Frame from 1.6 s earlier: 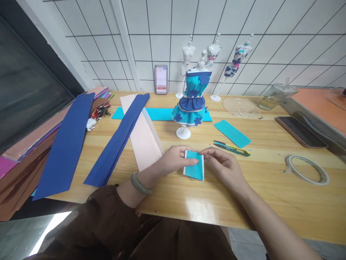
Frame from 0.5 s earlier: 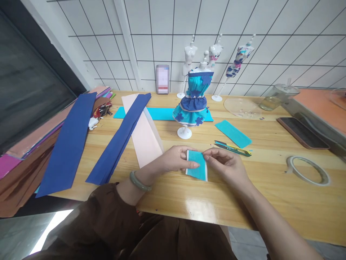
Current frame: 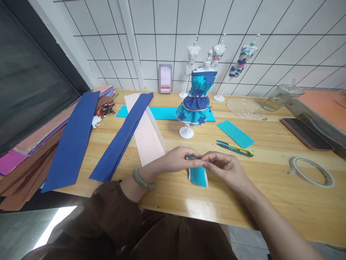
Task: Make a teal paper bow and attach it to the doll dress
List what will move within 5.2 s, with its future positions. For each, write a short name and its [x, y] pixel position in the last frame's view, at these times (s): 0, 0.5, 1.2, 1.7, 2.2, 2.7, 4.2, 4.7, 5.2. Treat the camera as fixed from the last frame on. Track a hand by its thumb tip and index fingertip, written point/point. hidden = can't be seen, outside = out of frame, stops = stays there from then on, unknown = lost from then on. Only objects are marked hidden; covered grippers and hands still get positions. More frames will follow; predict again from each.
small teal paper piece with white taped edges: [198, 173] [195, 164] [192, 159] [191, 156] [195, 149] [197, 149] [203, 155] [201, 154] [200, 152]
left hand: [205, 164]/[205, 164] [201, 157]/[198, 161] [199, 155]/[197, 153] [196, 153]/[196, 150] [194, 142]/[193, 140] [196, 148]/[191, 149] [200, 155]/[192, 155] [201, 157]/[198, 156] [199, 157]/[198, 155]
right hand: [204, 164]/[202, 163] [205, 157]/[202, 150] [202, 160]/[199, 150] [201, 161]/[199, 150] [203, 156]/[203, 147] [206, 153]/[202, 149] [213, 147]/[207, 151] [210, 150]/[203, 147] [204, 156]/[201, 148]

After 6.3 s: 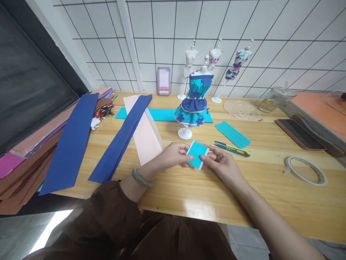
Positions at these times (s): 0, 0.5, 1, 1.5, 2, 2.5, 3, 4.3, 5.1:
small teal paper piece with white taped edges: [197, 155] [196, 154] [196, 153] [195, 153] [198, 157] [196, 157] [196, 154] [189, 151] [186, 142]
green and yellow thread snips: [232, 149] [232, 149] [232, 149] [232, 149] [232, 149] [232, 149] [232, 149] [225, 147] [205, 155]
left hand: [198, 159]/[197, 155] [198, 159]/[197, 154] [196, 157]/[196, 153] [197, 158]/[196, 153] [198, 161]/[195, 158] [197, 153]/[194, 158] [197, 155]/[194, 156] [193, 151]/[191, 148] [185, 139]/[189, 135]
right hand: [202, 157]/[201, 147] [199, 163]/[198, 151] [197, 163]/[197, 151] [200, 159]/[199, 148] [207, 151]/[205, 157] [206, 152]/[204, 158] [204, 154]/[204, 146] [230, 150]/[225, 147] [206, 153]/[202, 154]

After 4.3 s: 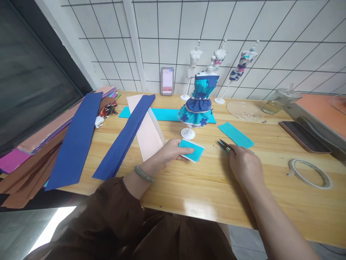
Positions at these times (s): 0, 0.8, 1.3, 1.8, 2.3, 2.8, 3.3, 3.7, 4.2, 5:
small teal paper piece with white taped edges: [192, 151] [190, 142] [198, 153] [193, 157] [192, 156] [192, 157] [192, 156] [193, 157] [193, 158] [196, 162]
green and yellow thread snips: [229, 148] [210, 155] [223, 157] [216, 158] [208, 159] [208, 161] [208, 161] [208, 160] [208, 159] [207, 157]
left hand: [196, 151]/[194, 148] [189, 139]/[192, 135] [201, 151]/[204, 148] [201, 153]/[200, 152] [199, 151]/[197, 153] [201, 152]/[198, 155] [201, 151]/[198, 154] [201, 152]/[199, 154] [201, 152]/[199, 155] [205, 156]/[199, 160]
right hand: [233, 151]/[228, 147] [210, 154]/[205, 154] [207, 157]/[209, 160] unknown

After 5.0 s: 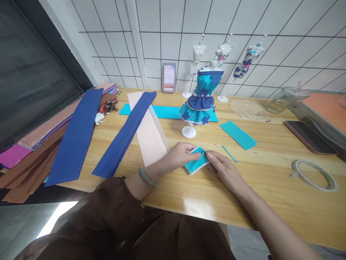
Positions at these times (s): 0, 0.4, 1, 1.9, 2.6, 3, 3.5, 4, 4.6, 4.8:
small teal paper piece with white taped edges: [196, 161] [197, 161] [197, 161] [197, 165] [196, 168] [190, 155] [190, 152] [193, 154] [202, 156] [201, 157]
green and yellow thread snips: [208, 157] [209, 155] [210, 154] hidden [225, 155] [216, 159] [224, 151] [228, 149] stops
left hand: [206, 155]/[200, 159] [207, 151]/[203, 158] [206, 151]/[204, 158] [206, 155]/[203, 161] [207, 160]/[202, 166] [195, 143]/[195, 150] [194, 142]/[194, 144] [198, 147]/[197, 147] [205, 156]/[203, 151] [205, 159]/[202, 153]

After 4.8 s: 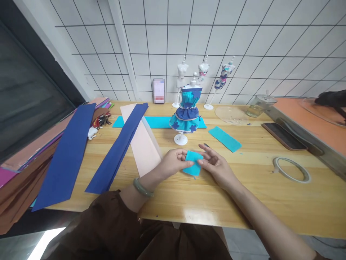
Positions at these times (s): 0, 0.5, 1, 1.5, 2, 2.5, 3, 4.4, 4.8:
small teal paper piece with white taped edges: [192, 163] [188, 158] [185, 153] [187, 154] [188, 154] [189, 155] [192, 161] [193, 165] [195, 166]
left hand: [196, 164]/[194, 159] [190, 157]/[189, 155] [186, 151]/[186, 150] [187, 151]/[188, 149] [187, 151]/[189, 149] [190, 153]/[190, 151] [193, 156]/[192, 155] [191, 154]/[190, 153] [189, 155]/[190, 154]
right hand: [199, 160]/[199, 145] [208, 153]/[208, 147] [194, 169]/[192, 153] [187, 169]/[187, 157] [196, 166]/[194, 154] [203, 162]/[204, 152] [196, 157]/[196, 155] [200, 157]/[197, 155] [202, 157]/[199, 156]

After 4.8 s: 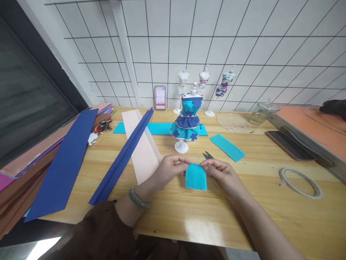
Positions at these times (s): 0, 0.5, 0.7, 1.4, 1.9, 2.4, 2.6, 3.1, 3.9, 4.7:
right hand: [204, 168]/[200, 167] [204, 168]/[201, 168] [205, 168]/[201, 168] [204, 168]/[201, 169] [199, 168]/[197, 166] [199, 169]/[197, 169] [198, 170]/[195, 168] [197, 170]/[195, 172] [199, 168]/[197, 166] [200, 168]/[197, 169]

